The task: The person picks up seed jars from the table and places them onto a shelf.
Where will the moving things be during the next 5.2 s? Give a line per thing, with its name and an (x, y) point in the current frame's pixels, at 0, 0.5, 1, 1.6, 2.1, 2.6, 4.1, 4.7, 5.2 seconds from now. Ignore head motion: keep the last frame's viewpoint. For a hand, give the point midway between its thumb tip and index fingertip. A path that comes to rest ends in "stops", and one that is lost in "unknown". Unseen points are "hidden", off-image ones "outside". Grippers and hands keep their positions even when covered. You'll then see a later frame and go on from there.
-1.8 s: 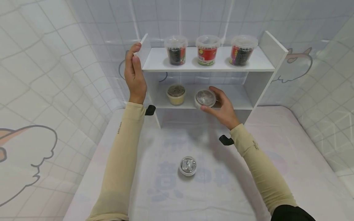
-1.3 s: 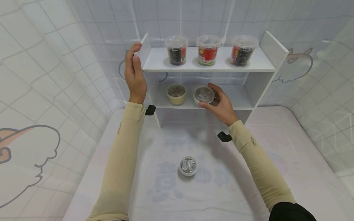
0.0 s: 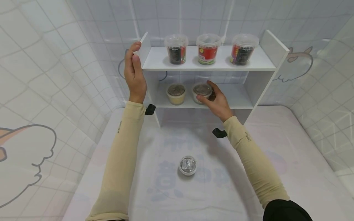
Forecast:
right hand: (199, 88) (201, 88) (206, 91) (207, 96) (205, 102) (199, 110) (185, 140) (182, 153) (181, 161)

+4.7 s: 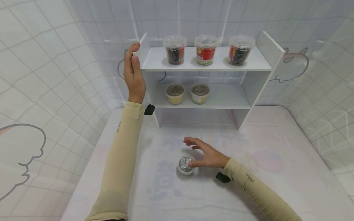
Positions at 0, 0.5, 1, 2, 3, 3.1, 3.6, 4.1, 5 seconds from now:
small seed jar with silvery lid: (186, 165) (186, 165) (187, 164) (187, 165) (187, 165) (187, 165) (187, 163) (188, 160) (197, 145)
right hand: (181, 153) (180, 160) (180, 164) (181, 167) (182, 167) (182, 167) (182, 165) (183, 161) (191, 147)

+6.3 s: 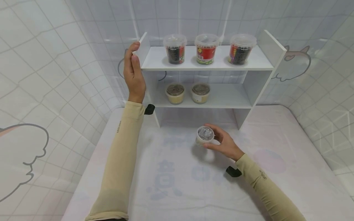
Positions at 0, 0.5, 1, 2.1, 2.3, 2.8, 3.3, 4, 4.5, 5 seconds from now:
small seed jar with silvery lid: (205, 135) (209, 129) (214, 124) (227, 111) (228, 109) (228, 106) (228, 103) (229, 92) stops
right hand: (201, 136) (206, 129) (211, 123) (224, 110) (225, 108) (226, 105) (225, 102) (225, 90) (224, 89) (224, 87)

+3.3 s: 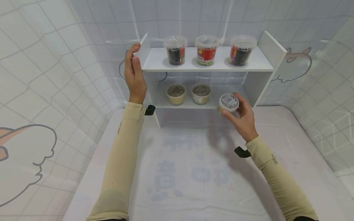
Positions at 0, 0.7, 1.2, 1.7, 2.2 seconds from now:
small seed jar with silvery lid: (228, 104) (229, 93) stops
right hand: (225, 103) (226, 91) (225, 90) (225, 89) unknown

